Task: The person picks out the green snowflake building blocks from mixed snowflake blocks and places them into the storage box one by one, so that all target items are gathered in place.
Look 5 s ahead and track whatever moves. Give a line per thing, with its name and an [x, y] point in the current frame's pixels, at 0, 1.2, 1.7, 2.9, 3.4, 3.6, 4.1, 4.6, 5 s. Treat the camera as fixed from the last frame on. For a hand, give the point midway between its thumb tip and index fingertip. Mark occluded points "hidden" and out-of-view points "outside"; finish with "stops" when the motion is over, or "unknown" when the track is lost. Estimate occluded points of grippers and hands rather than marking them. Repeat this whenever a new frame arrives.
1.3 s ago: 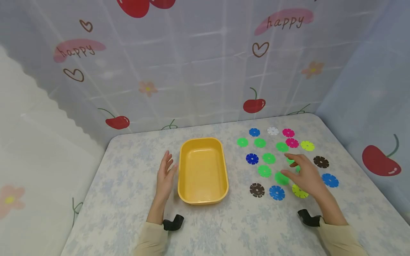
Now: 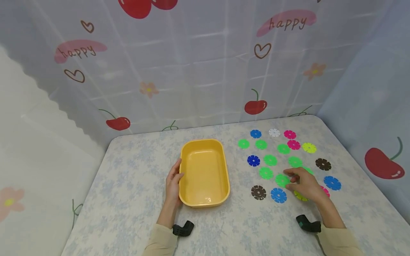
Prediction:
green snowflake block: [283, 181] [283, 180] [279, 170] [221, 146] [204, 148] [201, 149] [196, 154] [196, 158] [196, 158]
right hand: [287, 180] [288, 178] [285, 167] [228, 145] [211, 147] [207, 148] [203, 153] stops

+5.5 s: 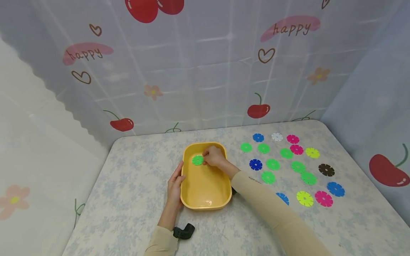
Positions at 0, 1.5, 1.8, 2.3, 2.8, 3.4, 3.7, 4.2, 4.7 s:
green snowflake block: [268, 177] [268, 177] [268, 177] [268, 177] [268, 177] [270, 175] [269, 173] [257, 163] [231, 156]
right hand: [204, 157] [273, 172] [275, 174] [273, 176] [272, 178] [275, 173] [276, 171] [265, 161] [238, 154]

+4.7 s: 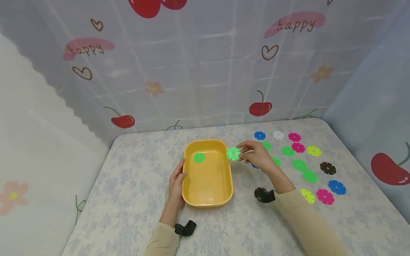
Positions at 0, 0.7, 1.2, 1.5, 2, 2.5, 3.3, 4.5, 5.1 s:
green snowflake block: [233, 154] [203, 160] [199, 165] [200, 167] stops
right hand: [240, 151] [209, 158] [205, 163] [205, 165] [205, 166] [205, 166] [205, 166] [248, 161] [308, 167]

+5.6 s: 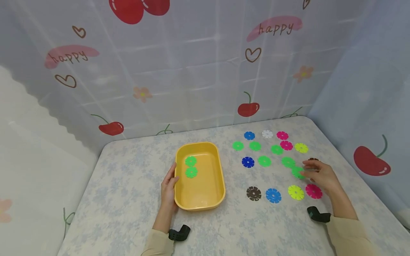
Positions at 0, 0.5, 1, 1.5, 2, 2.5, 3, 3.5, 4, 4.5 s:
green snowflake block: [299, 172] [299, 172] [299, 172] [299, 171] [297, 168] [275, 159] [236, 157] [208, 162] [192, 170] [192, 181]
right hand: [304, 167] [303, 172] [304, 173] [305, 171] [304, 167] [282, 156] [244, 154] [214, 158] [198, 167] [197, 175]

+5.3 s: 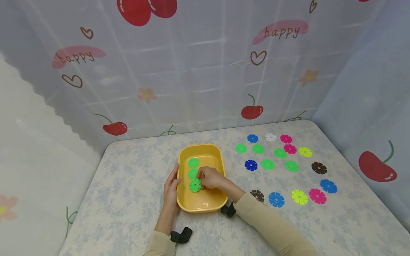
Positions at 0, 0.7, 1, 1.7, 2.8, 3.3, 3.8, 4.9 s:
green snowflake block: [291, 166] [291, 166] [291, 166] [291, 166] [291, 166] [291, 166] [292, 165] [275, 159]
right hand: [201, 181] [201, 182] [198, 177] [260, 164] [297, 161] [295, 165] [296, 165] [280, 158]

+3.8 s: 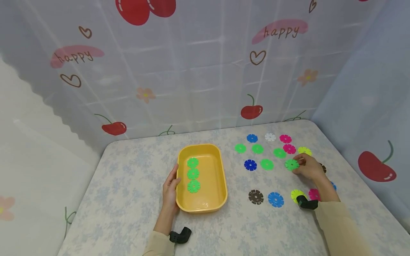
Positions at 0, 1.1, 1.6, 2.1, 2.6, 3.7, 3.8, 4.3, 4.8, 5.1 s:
green snowflake block: [291, 165] [275, 159] [240, 160] [209, 173] [195, 194] [195, 201] stops
right hand: [295, 165] [280, 158] [246, 159] [214, 172] [200, 192] [201, 197] stops

